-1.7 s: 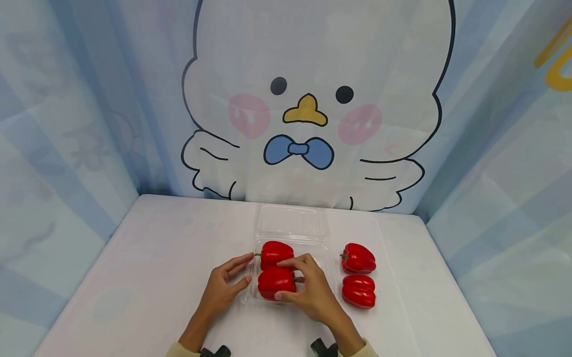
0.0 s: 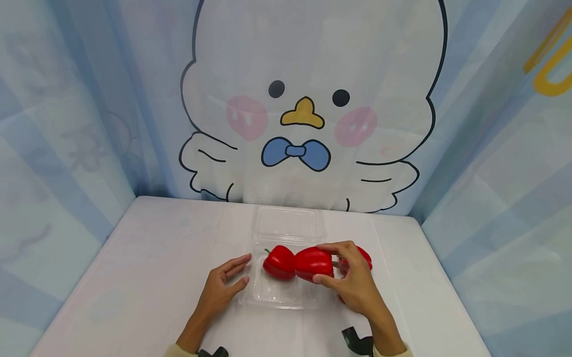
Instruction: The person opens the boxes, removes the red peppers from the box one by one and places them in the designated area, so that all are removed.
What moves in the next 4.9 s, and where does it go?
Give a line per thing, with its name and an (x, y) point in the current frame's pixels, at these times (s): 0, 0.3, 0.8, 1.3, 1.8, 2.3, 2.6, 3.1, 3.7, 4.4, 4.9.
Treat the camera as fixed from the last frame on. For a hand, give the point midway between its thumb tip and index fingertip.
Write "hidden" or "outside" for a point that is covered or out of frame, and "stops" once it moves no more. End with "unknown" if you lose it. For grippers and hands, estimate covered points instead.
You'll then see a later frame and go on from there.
red bell pepper: (314, 265) (325, 261) (342, 259) (359, 256) (373, 254) (387, 253) (392, 254) (398, 258) (399, 263) stops
right hand: (316, 260) (329, 257) (346, 255) (362, 251) (376, 249) (390, 248) (396, 249) (402, 253) (402, 256) (402, 256) (405, 253)

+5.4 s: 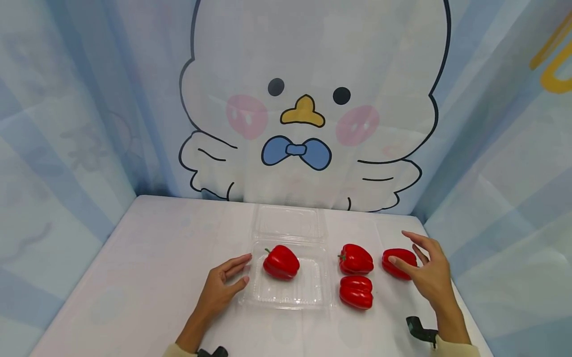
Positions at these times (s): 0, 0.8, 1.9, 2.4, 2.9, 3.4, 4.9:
red bell pepper: (282, 262) (282, 262) (282, 262) (282, 262) (282, 262) (281, 262) (298, 259)
right hand: (398, 242) (365, 241) (314, 253) (293, 257) (281, 257) (278, 259) (296, 256)

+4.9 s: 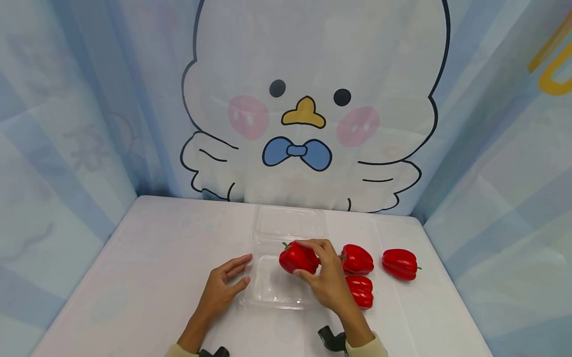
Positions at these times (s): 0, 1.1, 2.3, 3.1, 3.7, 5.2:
red bell pepper: (299, 259) (328, 257) (365, 261) (386, 268) (400, 276) (406, 293)
right hand: (296, 256) (326, 255) (364, 257) (385, 265) (403, 272) (406, 288)

